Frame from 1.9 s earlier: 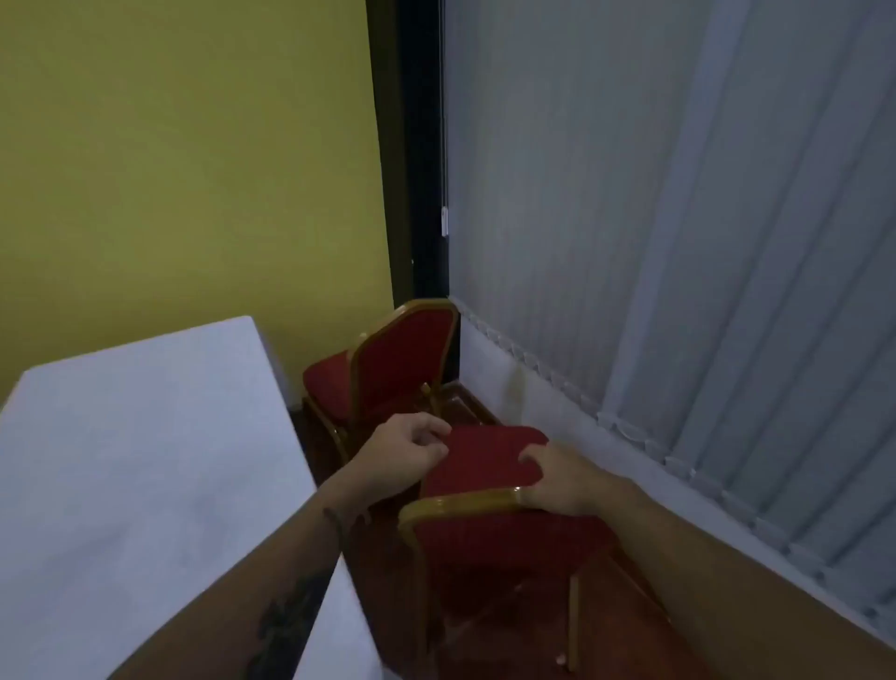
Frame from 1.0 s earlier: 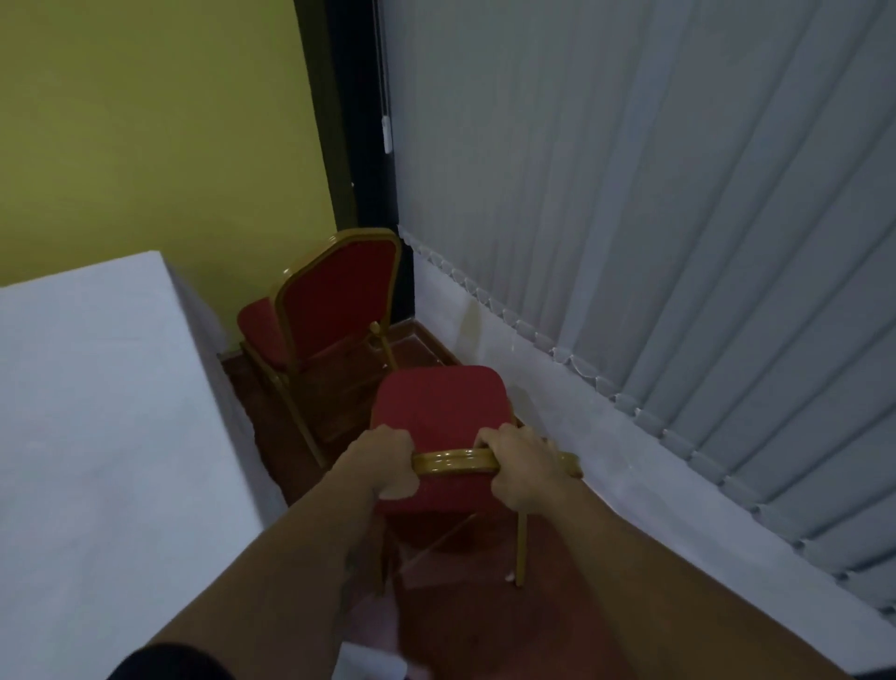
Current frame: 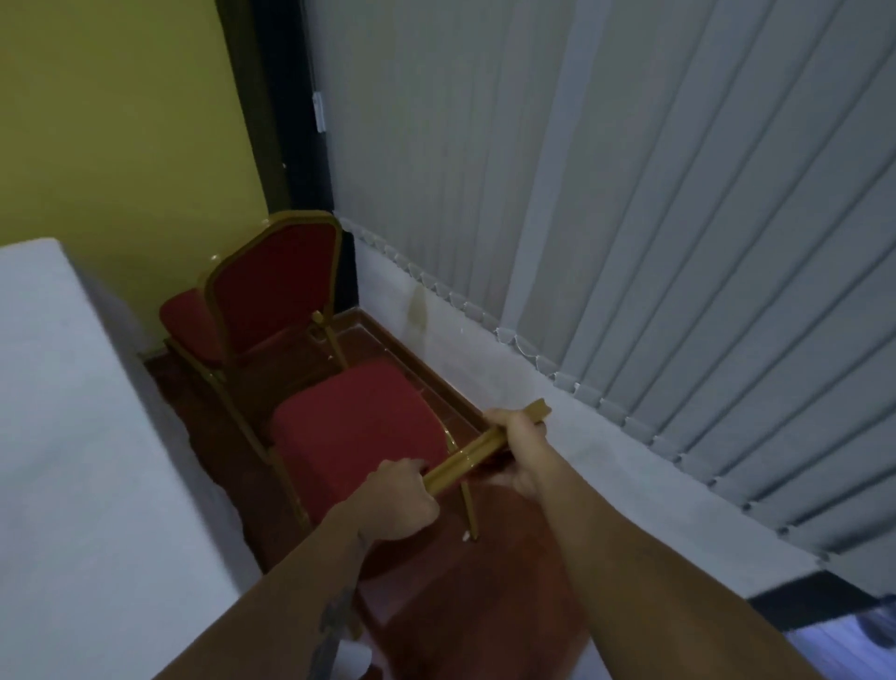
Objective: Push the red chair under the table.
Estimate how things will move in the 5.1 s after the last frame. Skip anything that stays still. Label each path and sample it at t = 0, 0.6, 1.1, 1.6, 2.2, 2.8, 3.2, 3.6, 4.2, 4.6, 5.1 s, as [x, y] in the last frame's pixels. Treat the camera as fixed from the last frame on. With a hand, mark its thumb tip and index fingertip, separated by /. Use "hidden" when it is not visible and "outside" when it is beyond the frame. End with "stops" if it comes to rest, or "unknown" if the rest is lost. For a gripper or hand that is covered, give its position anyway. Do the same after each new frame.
red chair with gold frame: [420, 451] [448, 420] [384, 424] [359, 401] [329, 398] [293, 400] [278, 396] [319, 388] [298, 359] [285, 341] [268, 317]
red chair with gold frame: [269, 297] [269, 297] [269, 297] [269, 297] [269, 297] [269, 297] [269, 297] [269, 297] [274, 307] [282, 325] [287, 319]
left hand: [436, 503]/[434, 477] [503, 445]/[489, 441] [458, 423]/[442, 424] [439, 366]/[429, 374] [410, 344]/[392, 354] [366, 345]/[347, 361] [338, 351]/[319, 363] [317, 274]/[306, 292] [272, 216]/[253, 213] [267, 241]/[261, 251] [323, 231]/[311, 239]
right hand: [481, 421]/[501, 422] [514, 367]/[518, 357] [444, 349]/[444, 346] [394, 314]/[374, 308] [355, 305]/[342, 310] [309, 310]/[298, 318] [280, 316]/[272, 316] [302, 265]/[293, 271] [329, 221]/[308, 214] [328, 230]/[310, 237] [348, 210]/[339, 212]

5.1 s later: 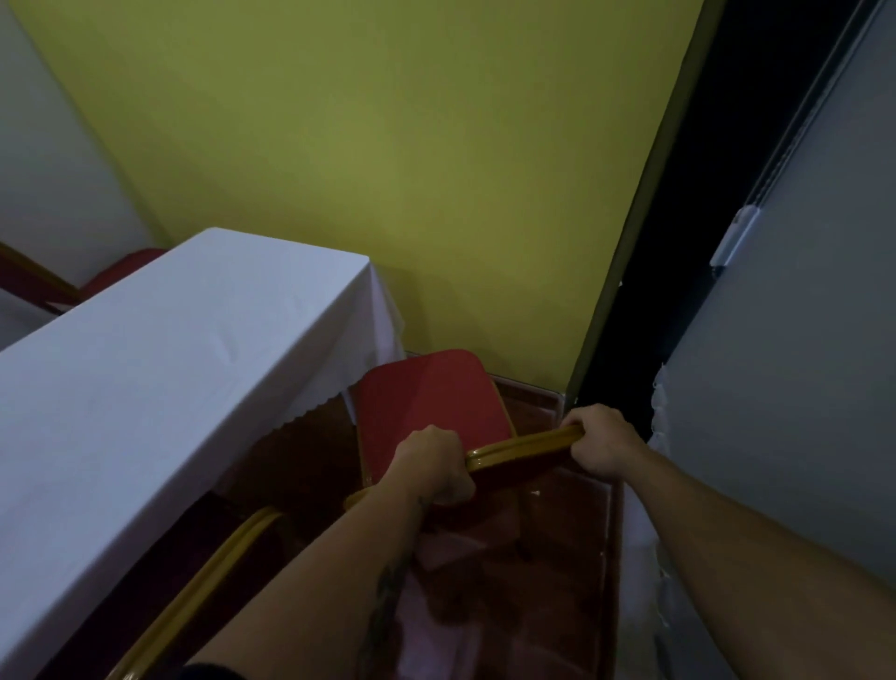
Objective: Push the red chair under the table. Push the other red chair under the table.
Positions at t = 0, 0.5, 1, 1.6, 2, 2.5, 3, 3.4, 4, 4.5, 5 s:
red chair with gold frame: [469, 456] [464, 467] [446, 452] [407, 436] [379, 426] [360, 417] [355, 413] [356, 409] [323, 414] [323, 414] hidden
left hand: [459, 479]/[447, 466] [426, 504]/[446, 465] [420, 492]/[427, 480] [428, 465]/[429, 447] [411, 437]/[412, 418] [375, 416]/[382, 405] [368, 402]/[371, 383] [369, 411]/[366, 401] [272, 431]/[276, 411] outside unknown
right hand: [580, 448]/[560, 440] [511, 412]/[499, 427] [505, 415]/[507, 417] [469, 365]/[472, 368] [438, 343]/[443, 346] [402, 333]/[407, 335] [392, 323]/[395, 328] [399, 318]/[418, 293] [330, 333]/[336, 311] outside outside

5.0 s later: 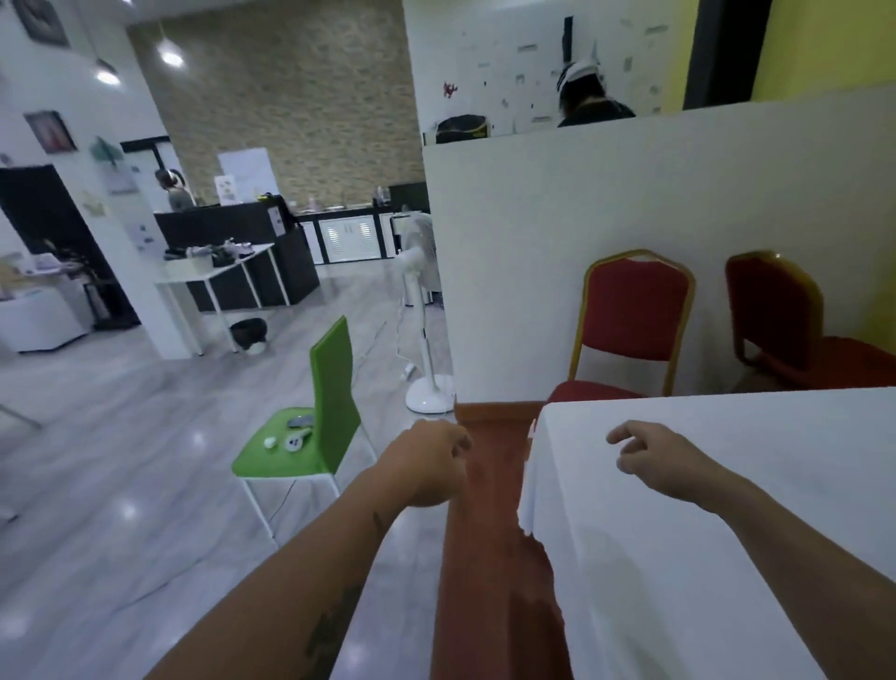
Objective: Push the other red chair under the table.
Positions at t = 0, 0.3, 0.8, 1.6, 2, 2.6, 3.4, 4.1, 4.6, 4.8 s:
red chair with gold frame and white legs: [630, 322] [630, 322] [630, 322] [630, 322] [622, 322] [632, 363] [632, 369] [632, 381] [641, 403] [646, 418]
left hand: [456, 453]/[473, 447] [436, 370]/[449, 372] [443, 296]/[455, 298] [542, 239]/[550, 240] [583, 244]/[589, 242] [599, 269]/[593, 270] [607, 241]/[605, 244] [606, 265]/[619, 264] [599, 282]/[608, 281] [606, 286]/[620, 286]
right hand: [624, 463]/[610, 447] [569, 385]/[559, 375] [547, 318]/[543, 312] [583, 257]/[594, 256] [610, 249]/[624, 257] [621, 254]/[652, 269] [582, 259]/[616, 270] [566, 274]/[603, 283] [562, 290]/[596, 297] [565, 292]/[599, 300]

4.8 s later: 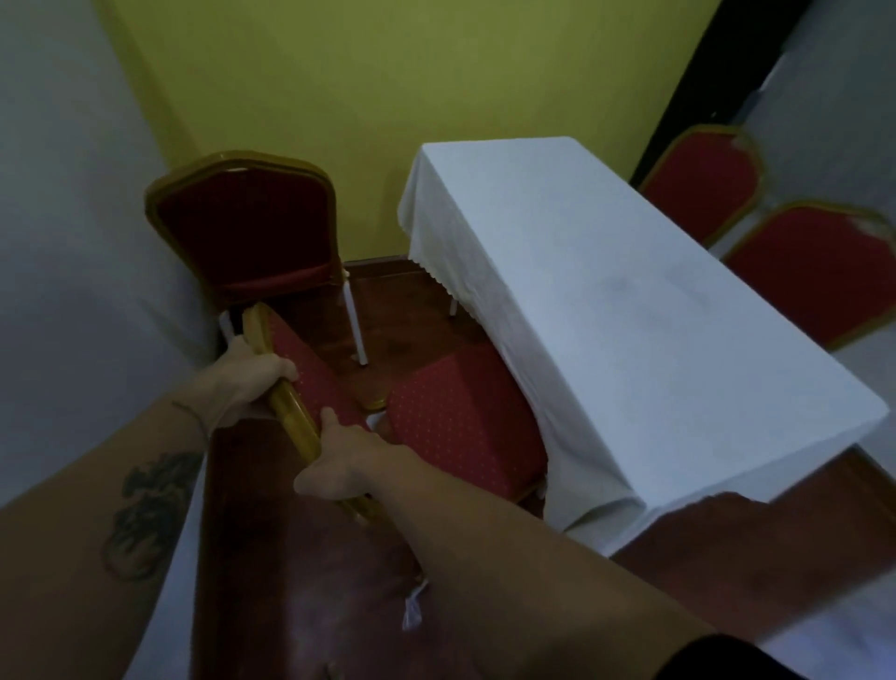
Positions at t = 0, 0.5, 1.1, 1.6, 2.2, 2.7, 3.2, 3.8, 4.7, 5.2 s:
red chair with gold frame and white legs: [367, 428] [393, 406] [412, 399] [425, 392] [409, 366] stops
red chair with gold frame and white legs: [255, 241] [255, 241] [255, 241] [255, 241] [255, 241] [275, 234] [288, 251] [285, 263] [307, 270] [287, 269]
left hand: [297, 376]/[277, 353] [325, 345]/[300, 322] [352, 315]/[314, 288] [378, 305]/[338, 295] [241, 221]/[245, 217] [200, 162]/[195, 152] [210, 179]/[218, 184] [202, 186]/[211, 196] [239, 165]/[199, 189] [194, 176]/[171, 179]
right hand: [299, 483]/[335, 401] [315, 447]/[358, 380] [329, 404]/[365, 358] [341, 401]/[374, 359] [313, 259]/[330, 222] [277, 179]/[281, 155] [280, 183]/[285, 167] [278, 186]/[284, 173] [292, 215]/[303, 214] [236, 224]/[254, 222]

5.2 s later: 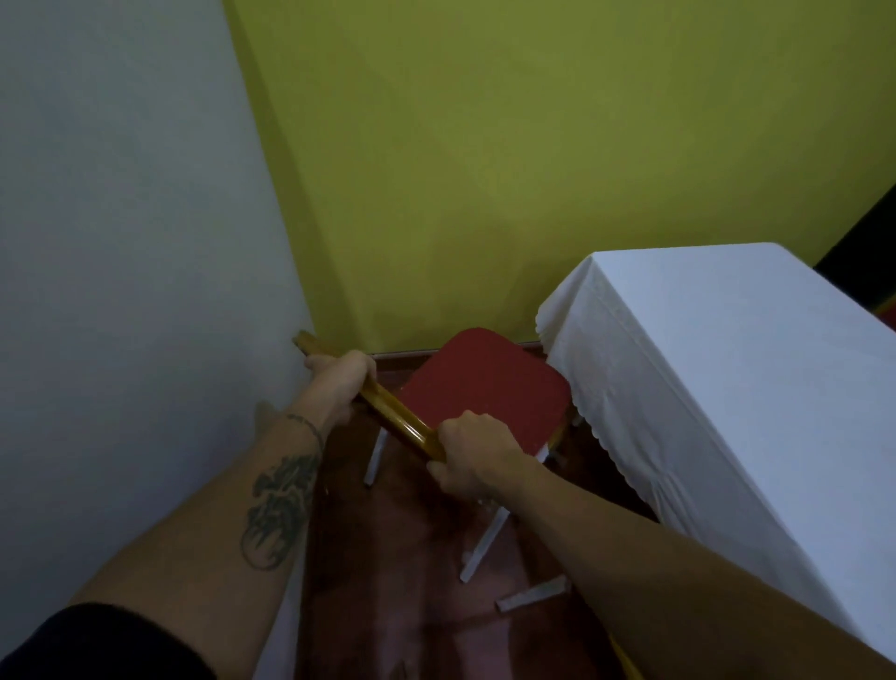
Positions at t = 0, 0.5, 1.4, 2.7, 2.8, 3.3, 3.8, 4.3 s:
red chair with gold frame and white legs: [616, 652] [616, 652] [616, 652] [616, 652] [616, 652] [616, 652] outside outside
red chair with gold frame and white legs: [427, 418] [442, 422] [523, 408] [571, 415] [569, 411] [569, 422] stops
left hand: [375, 379]/[336, 363] [394, 354]/[373, 343] [500, 330]/[490, 319] [567, 328]/[524, 304] [572, 324]/[532, 302] [606, 444]/[593, 441] [647, 591]/[621, 588] [665, 584]/[652, 584]
right hand: [429, 460]/[445, 443] [401, 474]/[422, 417] [491, 429]/[513, 379] [584, 441]/[590, 396] [590, 455]/[601, 411] [610, 535]/[597, 518] outside outside

